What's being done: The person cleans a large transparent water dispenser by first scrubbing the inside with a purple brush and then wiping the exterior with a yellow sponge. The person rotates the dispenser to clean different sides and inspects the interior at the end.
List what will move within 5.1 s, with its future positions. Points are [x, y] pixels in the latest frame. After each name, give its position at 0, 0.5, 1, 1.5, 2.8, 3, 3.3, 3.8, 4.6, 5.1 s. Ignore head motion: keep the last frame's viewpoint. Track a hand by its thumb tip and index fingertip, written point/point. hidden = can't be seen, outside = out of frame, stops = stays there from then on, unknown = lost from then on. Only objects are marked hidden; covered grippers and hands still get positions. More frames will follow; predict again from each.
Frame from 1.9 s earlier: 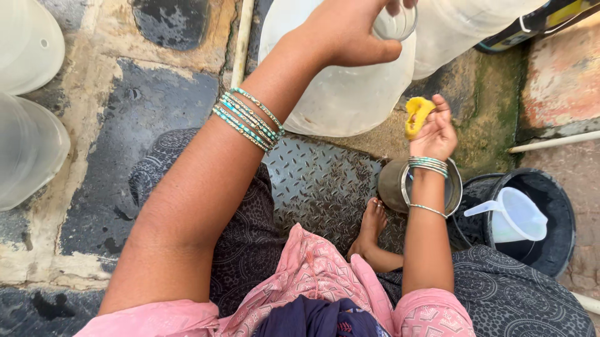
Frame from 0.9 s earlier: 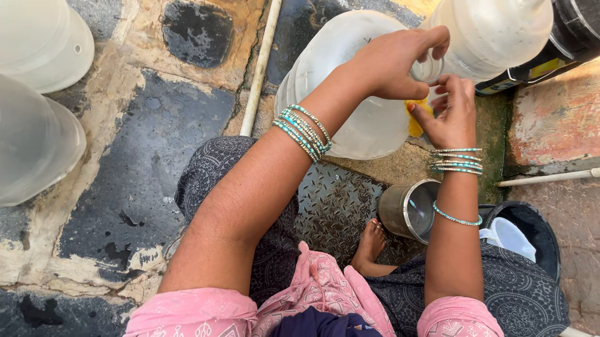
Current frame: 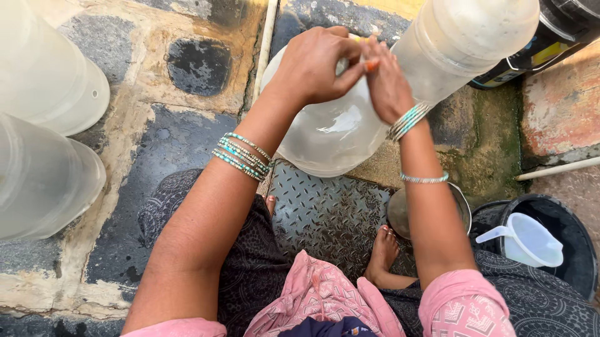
large transparent water jug: [326, 112] [325, 113] [332, 105] [337, 104] [334, 104] [342, 90] [338, 110] [331, 124] [327, 116] [329, 117]
yellow sponge: [357, 39] [373, 72] [387, 104] [388, 111] [373, 77] [346, 95] [373, 75] [349, 72] [380, 104] [378, 93]
left hand: [362, 68]/[347, 66] [327, 72]/[323, 67] [330, 45]/[326, 44] [342, 40]/[334, 38] [359, 51]/[351, 40] [363, 53]/[337, 34] [348, 74]/[340, 63] [332, 54]/[320, 59] [307, 41]/[298, 44] [305, 55]/[294, 50]
right hand: [368, 58]/[367, 38] [365, 85]/[381, 61] [374, 124]/[398, 98] [377, 131]/[393, 108] [348, 93]/[379, 67] [293, 139]/[339, 93] [357, 98]/[374, 69] [343, 95]/[352, 69] [401, 117]/[390, 83] [394, 115]/[382, 89]

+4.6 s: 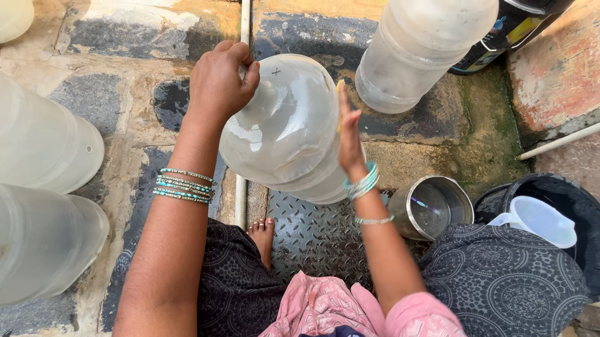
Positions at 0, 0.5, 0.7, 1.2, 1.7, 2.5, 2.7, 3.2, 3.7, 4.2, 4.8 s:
large transparent water jug: [289, 129] [291, 130] [289, 126] [292, 125] [295, 127] [292, 117] [295, 117] [298, 121] [299, 123] [305, 124] [308, 119]
yellow sponge: [338, 108] [338, 96] [364, 143] [352, 123] [331, 102] [324, 115] [356, 134] [381, 156] [328, 114] [354, 119] [371, 126]
left hand: [252, 63]/[244, 68] [253, 76]/[242, 74] [247, 74]/[233, 49] [228, 88]/[219, 82] [231, 87]/[226, 82] [224, 74]/[219, 70] [224, 73]/[220, 69] [222, 74]/[213, 70] [218, 77]/[209, 73] [236, 72]/[216, 44] [236, 71]/[226, 54]
right hand: [357, 117]/[345, 84] [356, 114]/[344, 90] [373, 140]/[370, 133] [360, 133]/[356, 117] [357, 127]/[334, 98] [324, 159]/[325, 116] [344, 159]/[357, 134] [411, 161]/[379, 153] [325, 160]/[330, 117] [353, 146]/[354, 119] [377, 137]/[373, 121]

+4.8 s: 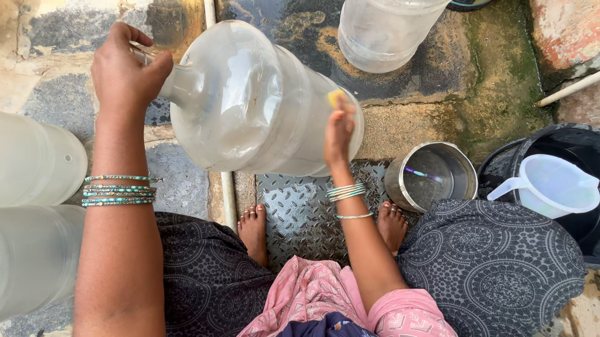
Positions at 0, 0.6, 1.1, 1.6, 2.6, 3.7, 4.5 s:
large transparent water jug: [261, 101] [262, 100] [259, 95] [267, 104] [269, 103] [278, 93] [280, 98]
yellow sponge: [336, 98] [368, 131] [322, 124] [371, 128] [285, 113] [375, 117] [367, 109]
left hand: [160, 59]/[142, 42] [158, 59]/[145, 52] [157, 56]/[142, 49] [168, 58]/[142, 58] [163, 53]/[141, 54] [188, 51]/[169, 43] [194, 55]/[176, 48]
right hand: [340, 113]/[340, 90] [373, 137]/[365, 127] [299, 152]/[327, 126] [394, 139]/[365, 129] [259, 175]/[280, 118] [400, 116]/[375, 114] [371, 116]/[368, 105]

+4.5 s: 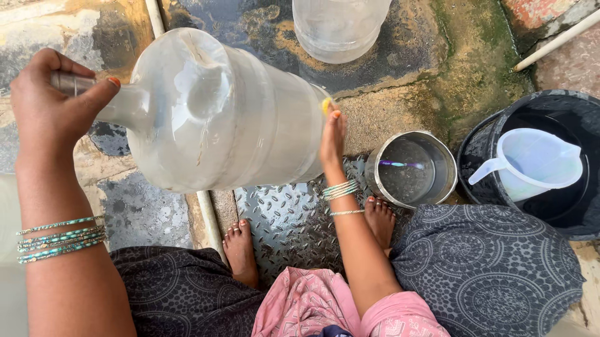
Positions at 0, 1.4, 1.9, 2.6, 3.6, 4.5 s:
large transparent water jug: [225, 112] hidden [191, 127] [196, 137] [211, 141] [200, 123]
yellow sponge: [327, 106] [181, 144] [198, 136] [157, 163] [156, 161] [226, 160]
right hand: [330, 114]/[330, 99] [198, 207]/[207, 137] [204, 202]/[212, 132] [148, 231]/[142, 165] [141, 221]/[121, 169] [207, 205]/[218, 159]

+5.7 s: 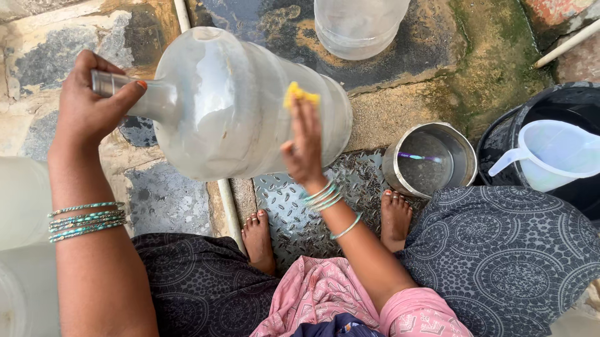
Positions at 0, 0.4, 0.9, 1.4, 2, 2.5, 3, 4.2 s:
large transparent water jug: [246, 105] [245, 107] [253, 108] [248, 103] [249, 107] [248, 106] [245, 102] [225, 109]
yellow sponge: [300, 96] [347, 105] [339, 101] [256, 115] [355, 118] [258, 111] [241, 117] hidden
left hand: [141, 85]/[116, 74] [144, 87]/[118, 80] [147, 89]/[122, 80] [146, 82]/[118, 76] [136, 77]/[113, 79] [133, 79]/[103, 80] [128, 76]/[96, 77] [117, 59]/[107, 65]
right hand: [292, 145]/[301, 100] [340, 113]/[343, 99] [322, 121]/[336, 99] [249, 171]/[263, 119] [378, 126]/[349, 119] [259, 161]/[271, 117] [246, 176]/[251, 122] [361, 132]/[334, 131]

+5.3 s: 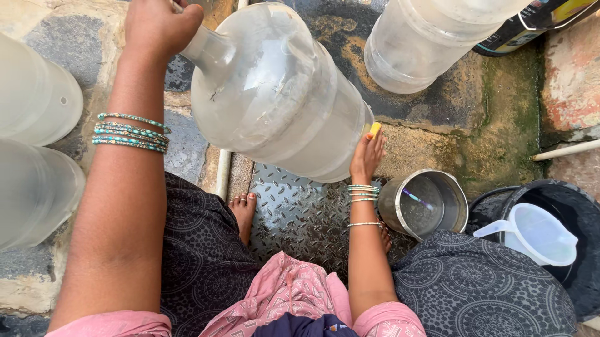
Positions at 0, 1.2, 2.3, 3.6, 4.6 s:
large transparent water jug: [279, 95] [274, 97] [281, 90] [290, 87] [304, 88]
yellow sponge: [374, 129] [344, 76] [247, 120] [325, 118] [360, 113]
left hand: [191, 14]/[183, 9] [211, 19]/[196, 11] [231, 18]/[212, 1] [231, 19]/[214, 9] [222, 24]/[211, 13]
right hand: [368, 133]/[379, 122] [350, 80]/[353, 71] [203, 166]/[228, 113] [302, 148]/[336, 113] [352, 128]/[367, 107]

